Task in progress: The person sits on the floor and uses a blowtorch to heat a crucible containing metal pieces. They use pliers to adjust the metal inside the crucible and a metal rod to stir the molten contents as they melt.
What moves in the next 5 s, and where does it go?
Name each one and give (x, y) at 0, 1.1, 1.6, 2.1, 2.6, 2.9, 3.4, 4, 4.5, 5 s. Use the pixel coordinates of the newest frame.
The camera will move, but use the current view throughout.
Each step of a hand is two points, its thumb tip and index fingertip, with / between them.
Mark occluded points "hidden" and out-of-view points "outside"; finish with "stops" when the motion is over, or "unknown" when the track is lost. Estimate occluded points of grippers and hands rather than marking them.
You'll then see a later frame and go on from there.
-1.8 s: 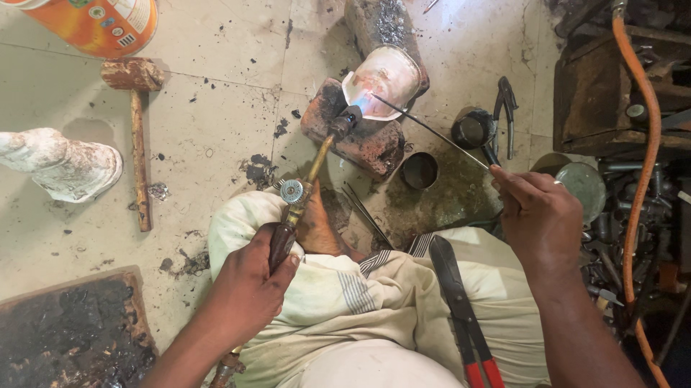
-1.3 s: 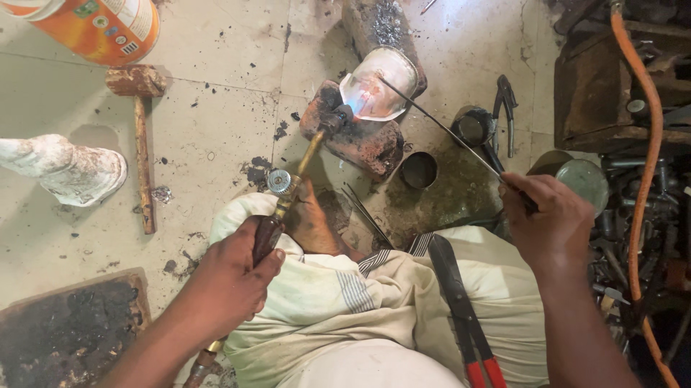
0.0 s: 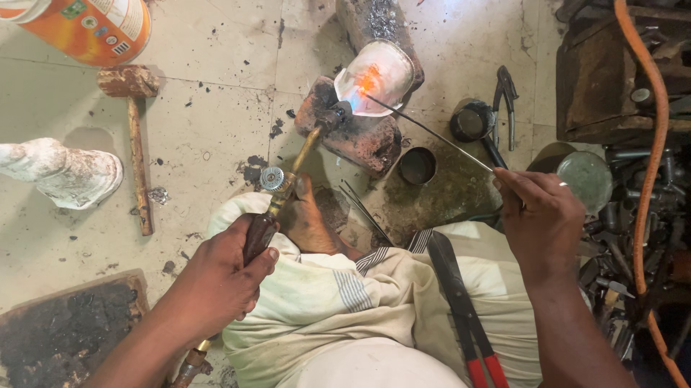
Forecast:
right hand: (503, 180)/(499, 169) (505, 166)/(500, 165) (507, 166)/(502, 167) (516, 174)/(508, 169) (510, 172)/(505, 169) (510, 172)/(505, 170) (510, 175)/(504, 171) (507, 176)/(502, 173) (510, 176)/(502, 173) (504, 173)/(499, 171)

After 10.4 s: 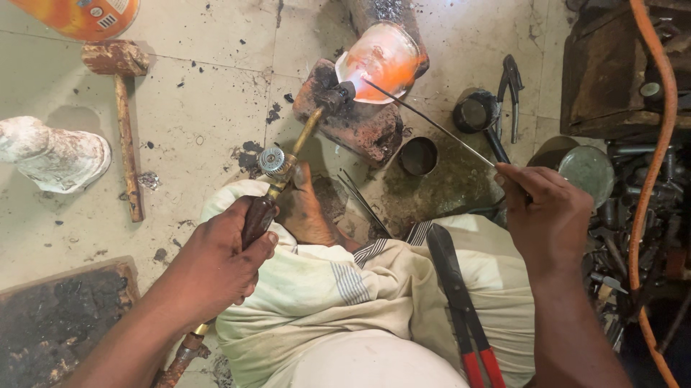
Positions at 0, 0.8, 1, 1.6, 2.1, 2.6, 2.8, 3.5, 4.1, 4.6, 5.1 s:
brass blowtorch with dark handle: (282, 172) (276, 167) (279, 167) (282, 162) (280, 162) (279, 162) (280, 162) (283, 161) (272, 161) (282, 179) (278, 174)

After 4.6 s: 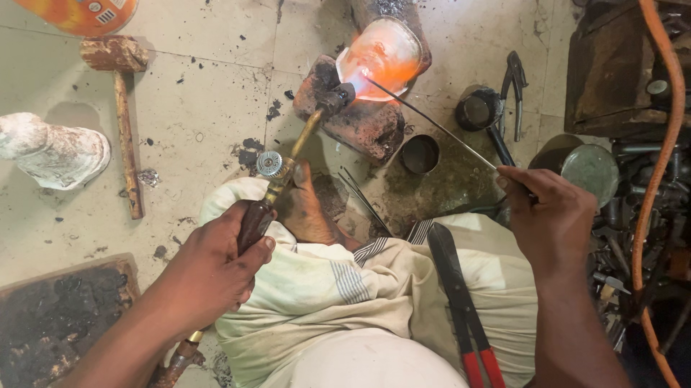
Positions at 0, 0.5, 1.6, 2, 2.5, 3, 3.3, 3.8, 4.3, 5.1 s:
brass blowtorch with dark handle: (280, 177) (276, 171) (260, 159) (257, 158) (242, 157) (242, 163) (254, 174) (267, 181) (267, 186) (271, 188)
long thin metal rod: (461, 141) (462, 139) (463, 138) (465, 135) (456, 194) (419, 197) (442, 199) (454, 171) (459, 164) (450, 155)
left hand: (279, 238)/(265, 233) (278, 232)/(261, 230) (259, 232)/(259, 219) (255, 231)/(252, 218) (246, 226)/(245, 209) (244, 226)/(242, 212) (251, 229)/(251, 209) (267, 238)/(266, 222) (272, 246)/(267, 237) (278, 251)/(273, 233)
right hand: (510, 178)/(503, 165) (507, 175)/(504, 164) (506, 174)/(505, 162) (508, 169)/(505, 158) (483, 245)/(474, 237) (442, 251)/(446, 232) (464, 255)/(470, 236) (475, 205)/(480, 195) (481, 188)/(483, 180) (472, 175)/(472, 168)

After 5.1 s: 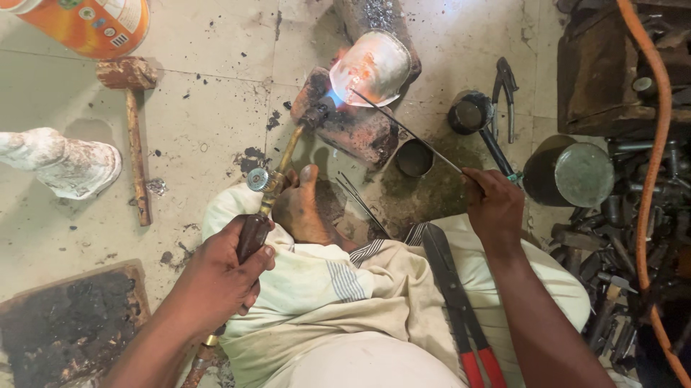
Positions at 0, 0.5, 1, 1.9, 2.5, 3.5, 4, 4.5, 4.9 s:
brass blowtorch with dark handle: (272, 189) (275, 189) (275, 189) (273, 191) (268, 194) (268, 193) (249, 183) stops
left hand: (278, 247)/(274, 231) (281, 247)/(276, 229) (281, 247)/(275, 231) (279, 251)/(272, 245) (272, 254)/(268, 245) (273, 254)/(264, 250) (255, 249)/(250, 244) stops

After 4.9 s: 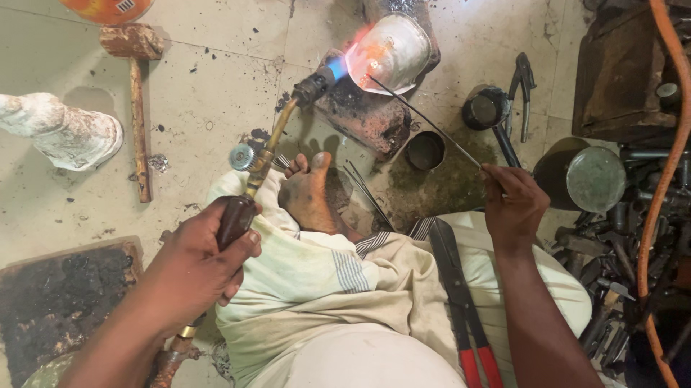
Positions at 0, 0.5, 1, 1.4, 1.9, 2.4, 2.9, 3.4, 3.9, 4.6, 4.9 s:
brass blowtorch with dark handle: (260, 166) (208, 139) (266, 177) (308, 189) (223, 153) (226, 152) (230, 151) stops
long thin metal rod: (458, 147) (449, 215) (384, 226) (377, 219) stops
metal tweezers: (368, 195) (368, 195) (368, 195) (368, 195) (368, 195) (358, 187) (401, 124) (406, 123) (410, 122) (384, 118) (372, 127)
left hand: (264, 235)/(258, 228) (222, 214)/(224, 194) (269, 248)/(266, 226) (293, 269)/(293, 230) (245, 197)/(242, 186) (243, 200)/(241, 187) (246, 197)/(244, 185) stops
right hand: (485, 171)/(486, 165) (464, 244)/(460, 225) (376, 254)/(375, 221) (277, 218)/(266, 181) (407, 200)/(396, 192) (387, 198)/(388, 193) (434, 172)/(434, 168) (447, 131)/(442, 116) (428, 152)/(420, 142) (395, 158)/(392, 153) (384, 156)/(382, 150)

